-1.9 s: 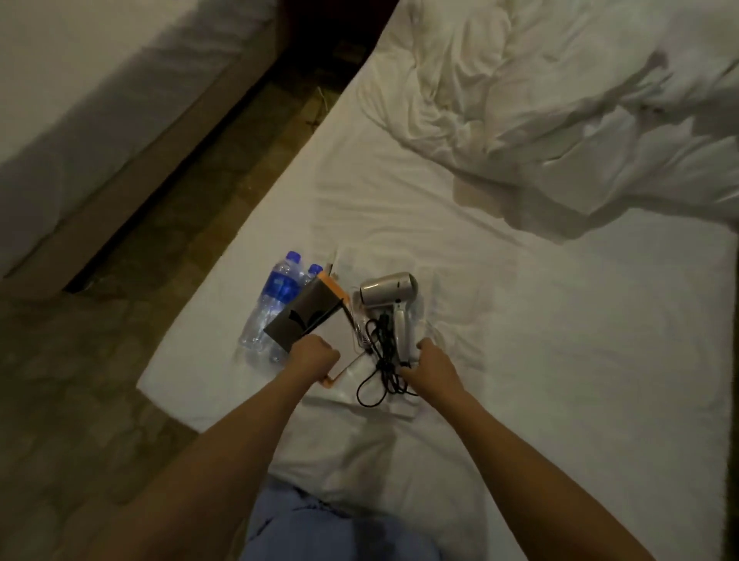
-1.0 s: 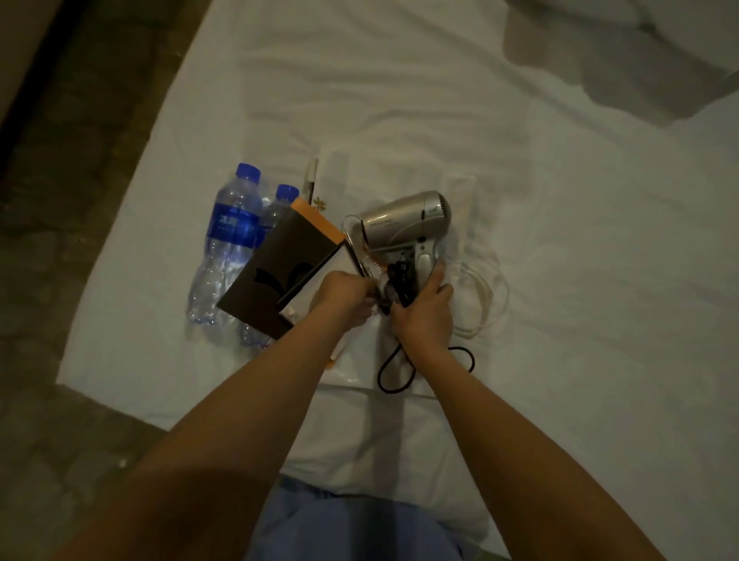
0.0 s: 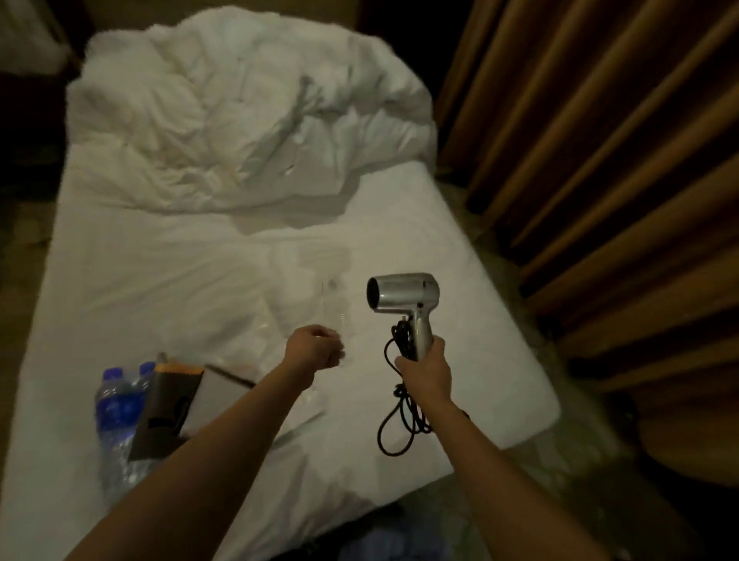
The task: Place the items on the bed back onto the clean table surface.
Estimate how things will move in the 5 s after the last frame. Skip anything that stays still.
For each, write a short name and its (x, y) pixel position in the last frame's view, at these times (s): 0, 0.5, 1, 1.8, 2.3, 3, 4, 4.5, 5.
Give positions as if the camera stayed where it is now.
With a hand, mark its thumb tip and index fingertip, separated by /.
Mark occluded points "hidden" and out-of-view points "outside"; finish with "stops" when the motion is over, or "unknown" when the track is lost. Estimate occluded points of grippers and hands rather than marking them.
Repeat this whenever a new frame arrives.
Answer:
silver hair dryer with black cord: (411, 305) outside outside hidden hidden hidden hidden hidden hidden
clear plastic comb: (338, 318) outside outside hidden hidden outside outside outside outside
left hand: (332, 346)/(333, 342) (731, 473)/outside outside outside outside outside outside outside unknown
right hand: (399, 358)/(418, 342) outside outside unknown

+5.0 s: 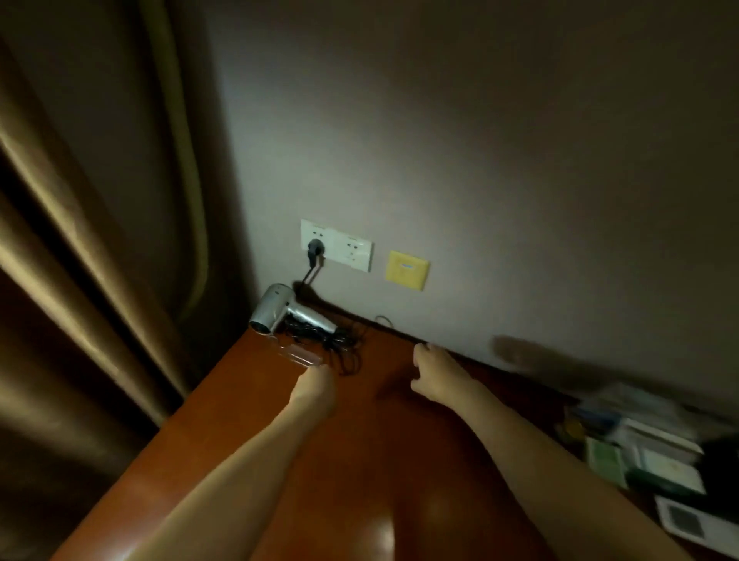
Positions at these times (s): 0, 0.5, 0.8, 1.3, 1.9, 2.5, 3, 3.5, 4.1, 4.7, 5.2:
left hand: (345, 388)/(343, 372) (501, 516)/(506, 528) outside unknown
right hand: (412, 376)/(415, 354) outside/(639, 557) outside unknown

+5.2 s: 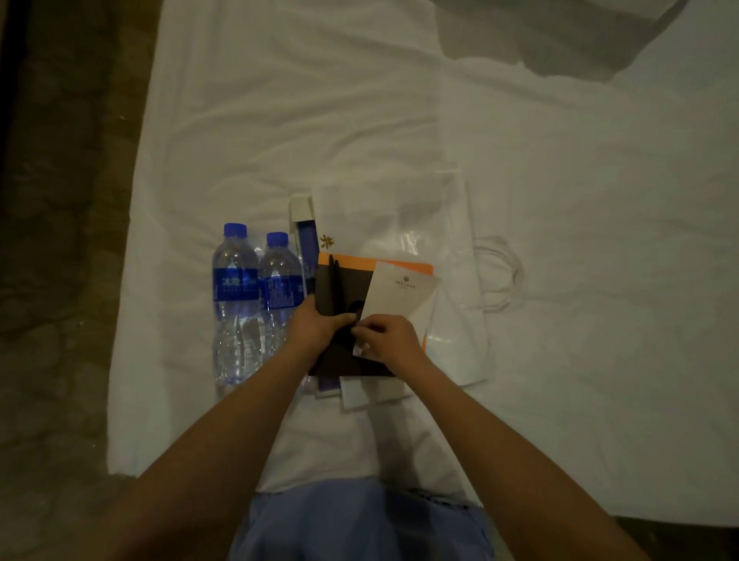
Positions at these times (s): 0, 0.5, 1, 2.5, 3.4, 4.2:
dark gray and orange notebook: (368, 316) (369, 317) (376, 320) outside outside outside
white notepad: (396, 310) (396, 314) (405, 313) outside outside hidden
pair of black pens: (336, 289) (333, 291) (339, 292) outside hidden hidden
white paper bag: (400, 285) (395, 286) (392, 279) outside hidden outside
left hand: (355, 314)/(333, 298) (348, 315)/(341, 308) (350, 317)/(342, 298) outside unknown
right hand: (358, 325)/(357, 326) (452, 310)/(484, 299) (447, 310)/(473, 295) outside unknown

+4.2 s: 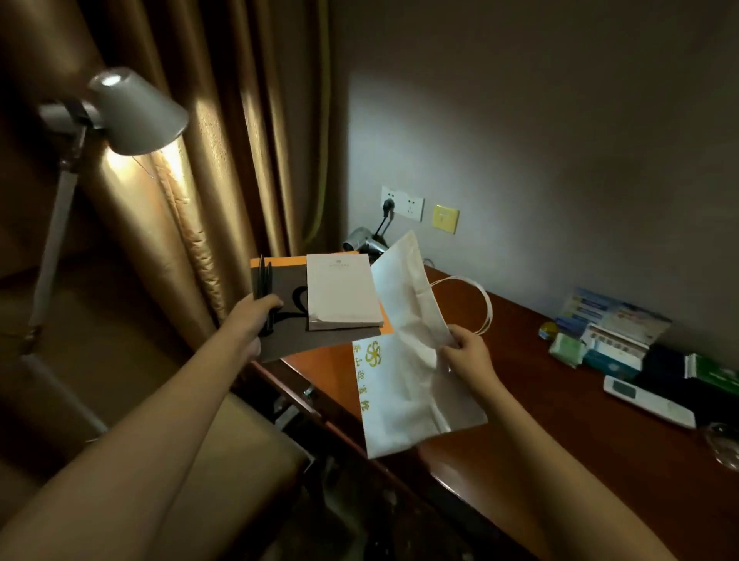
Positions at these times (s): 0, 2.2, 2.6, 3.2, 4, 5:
dark gray and orange notebook: (315, 304) hidden (337, 260) (323, 275) (318, 284) (331, 291)
white notepad: (343, 290) hidden (353, 270) (338, 284) (335, 293) (341, 303)
pair of black pens: (264, 289) hidden (315, 247) (301, 262) (298, 270) (324, 278)
white paper bag: (410, 353) hidden (358, 302) (334, 295) stops

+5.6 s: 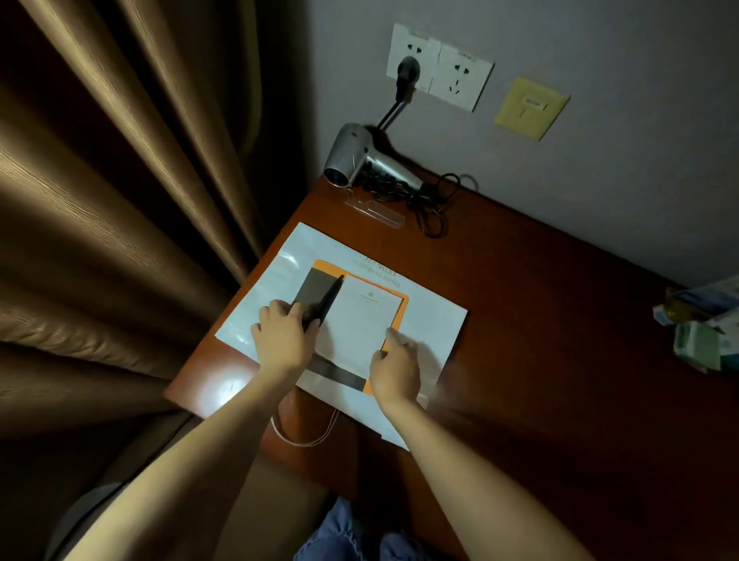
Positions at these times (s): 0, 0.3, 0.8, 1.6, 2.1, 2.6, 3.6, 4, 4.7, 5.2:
dark gray and orange notebook: (345, 325) (344, 325) (340, 327) (344, 371) hidden hidden hidden hidden hidden hidden
pair of black pens: (323, 304) (320, 309) (316, 310) (327, 359) hidden hidden hidden hidden hidden hidden
left hand: (313, 315)/(302, 301) (290, 313)/(285, 306) (286, 324)/(279, 305) (529, 405)/(529, 366) outside unknown
right hand: (385, 346)/(391, 323) (386, 351)/(382, 338) (375, 367)/(372, 350) (596, 483)/(587, 457) outside unknown

